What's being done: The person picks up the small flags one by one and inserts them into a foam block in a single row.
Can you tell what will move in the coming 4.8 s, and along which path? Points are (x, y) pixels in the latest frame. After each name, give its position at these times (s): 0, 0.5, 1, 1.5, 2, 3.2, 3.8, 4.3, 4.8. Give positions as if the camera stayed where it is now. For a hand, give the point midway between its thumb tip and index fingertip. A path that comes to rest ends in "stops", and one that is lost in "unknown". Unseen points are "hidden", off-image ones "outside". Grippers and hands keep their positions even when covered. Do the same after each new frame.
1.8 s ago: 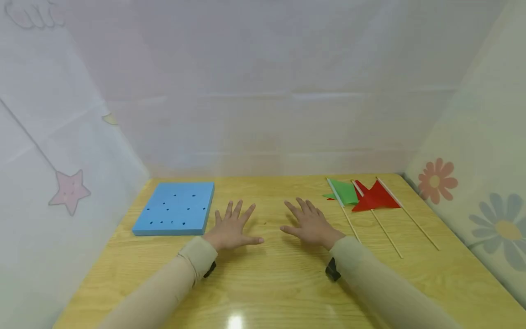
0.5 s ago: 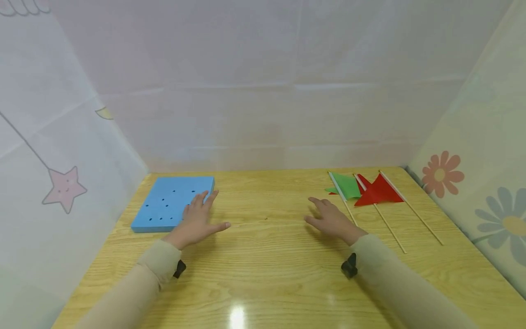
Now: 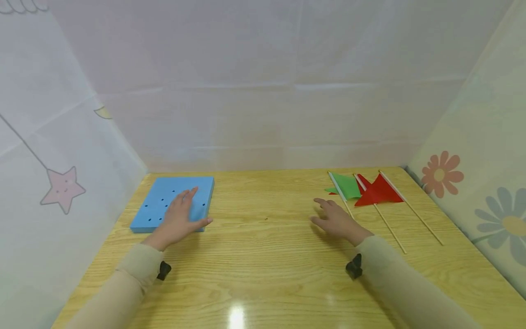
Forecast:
blue foam block with holes: (173, 203) (173, 203) (173, 203) (173, 203) (173, 203) (175, 203) (177, 203) (184, 201) (200, 203)
left hand: (208, 203) (191, 201) unknown
right hand: (318, 210) (326, 211) (333, 212) (343, 212) (356, 213) (364, 222) stops

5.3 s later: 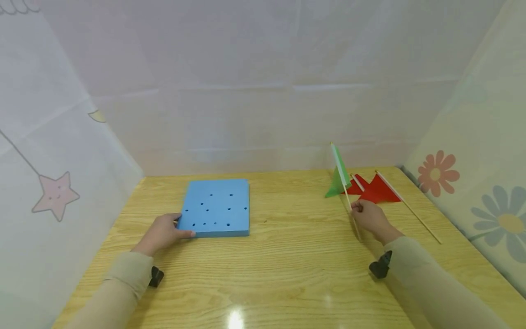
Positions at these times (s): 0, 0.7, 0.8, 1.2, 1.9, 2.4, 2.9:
blue foam block with holes: (215, 207) (237, 208) (240, 208) (250, 206) (257, 205) (263, 207) (265, 208)
small green flag: (341, 178) (341, 161) (341, 159) (337, 153) (324, 151) (318, 147) (311, 150)
left hand: (191, 225) (215, 225) (218, 224) (227, 221) (236, 220) (242, 221) (244, 222)
right hand: (358, 211) (346, 198) (344, 196) (336, 192) (324, 188) (311, 183) (307, 187)

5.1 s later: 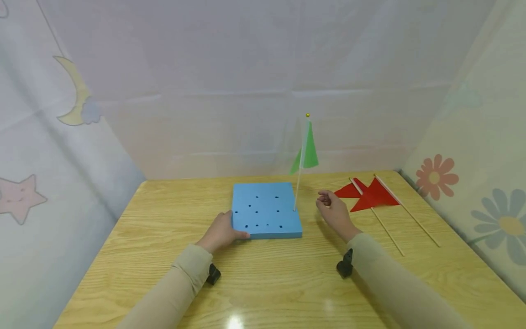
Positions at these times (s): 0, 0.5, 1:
right hand: (323, 198) (340, 201) (364, 207)

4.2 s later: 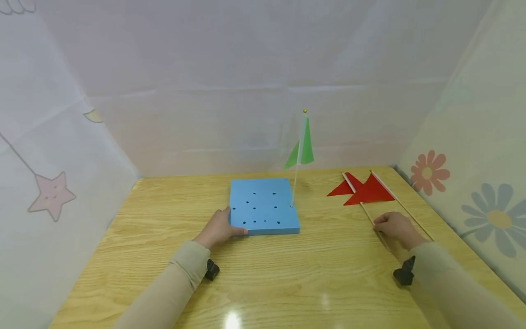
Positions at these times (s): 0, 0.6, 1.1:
small red flag: (349, 186) (347, 180) (345, 161)
right hand: (382, 227) (372, 217) (357, 210)

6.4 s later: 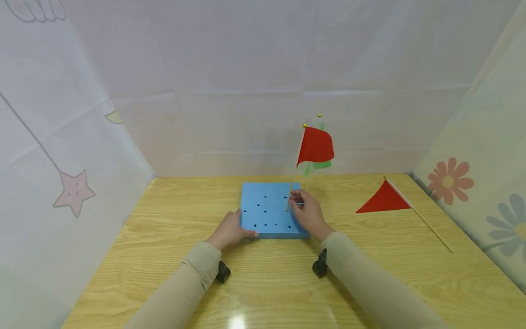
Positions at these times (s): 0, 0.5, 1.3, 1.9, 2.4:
right hand: (296, 198) (304, 200) (327, 201) (343, 201) (359, 203)

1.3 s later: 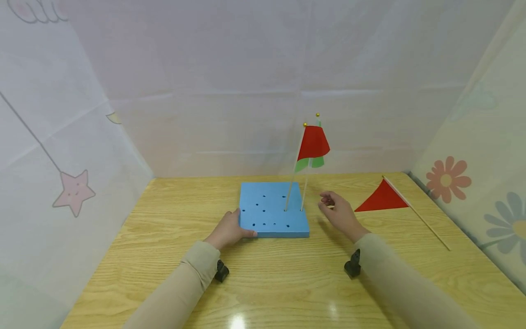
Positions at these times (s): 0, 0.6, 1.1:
right hand: (326, 200) (341, 200) (357, 202)

